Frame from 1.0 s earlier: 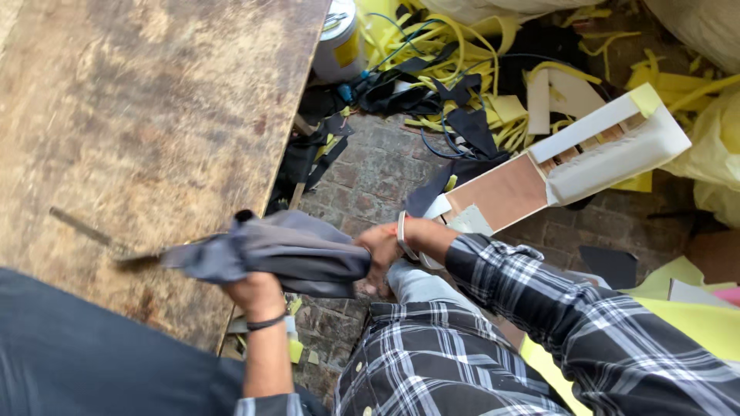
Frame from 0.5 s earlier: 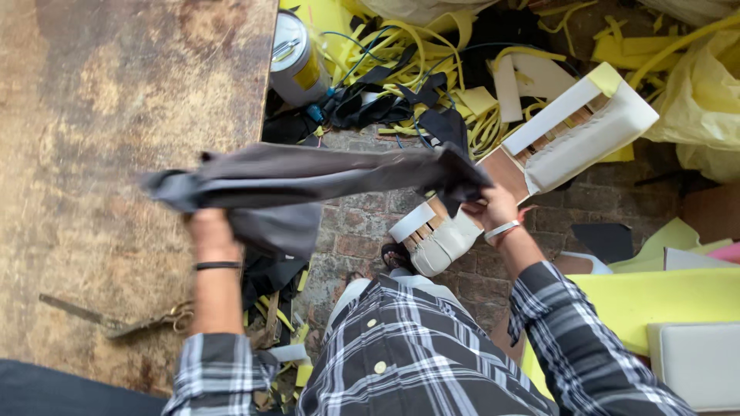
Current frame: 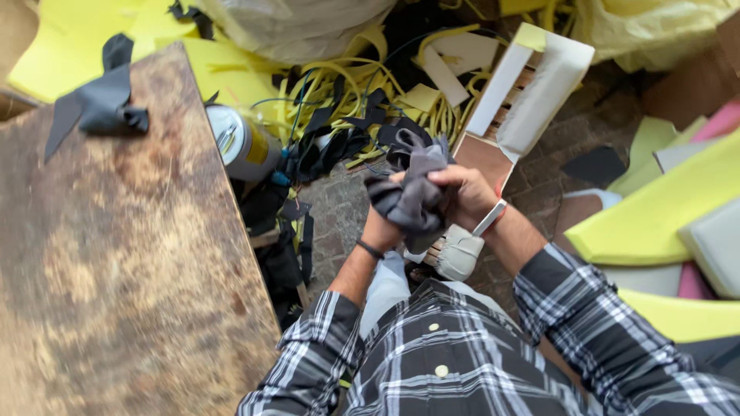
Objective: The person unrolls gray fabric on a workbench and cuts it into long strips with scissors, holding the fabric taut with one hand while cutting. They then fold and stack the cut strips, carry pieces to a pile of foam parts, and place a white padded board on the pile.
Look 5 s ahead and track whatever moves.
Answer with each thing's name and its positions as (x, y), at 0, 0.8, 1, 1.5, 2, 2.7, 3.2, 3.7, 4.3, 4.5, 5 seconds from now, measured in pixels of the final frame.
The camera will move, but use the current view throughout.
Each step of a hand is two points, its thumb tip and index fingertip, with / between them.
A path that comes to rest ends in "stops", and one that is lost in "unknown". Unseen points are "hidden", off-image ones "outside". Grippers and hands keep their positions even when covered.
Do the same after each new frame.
bunched gray fabric offcuts: (414, 191) (660, 207) outside (600, 302) (716, 315) (516, 178) stops
left hand: (420, 201)/(416, 177) (424, 257)/(432, 251) (392, 224)/(391, 219) (598, 293)/(639, 294) (644, 333)/(706, 337) (602, 326)/(632, 311) outside outside outside outside outside
right hand: (436, 178)/(409, 177) (645, 197)/(646, 181) outside (578, 318)/(570, 314) (684, 310)/(663, 291) outside/(621, 413) outside outside outside outside outside

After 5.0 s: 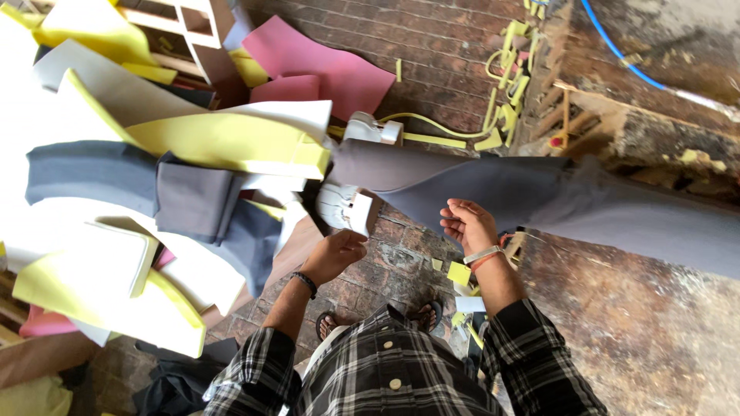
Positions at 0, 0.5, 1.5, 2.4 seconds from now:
left hand: (363, 252)/(363, 241) (293, 243)/(298, 233) (187, 248)/(189, 243) (78, 271)/(89, 282)
right hand: (455, 207)/(452, 204) (386, 219)/(385, 217) (264, 193)/(262, 190) (190, 199)/(196, 197)

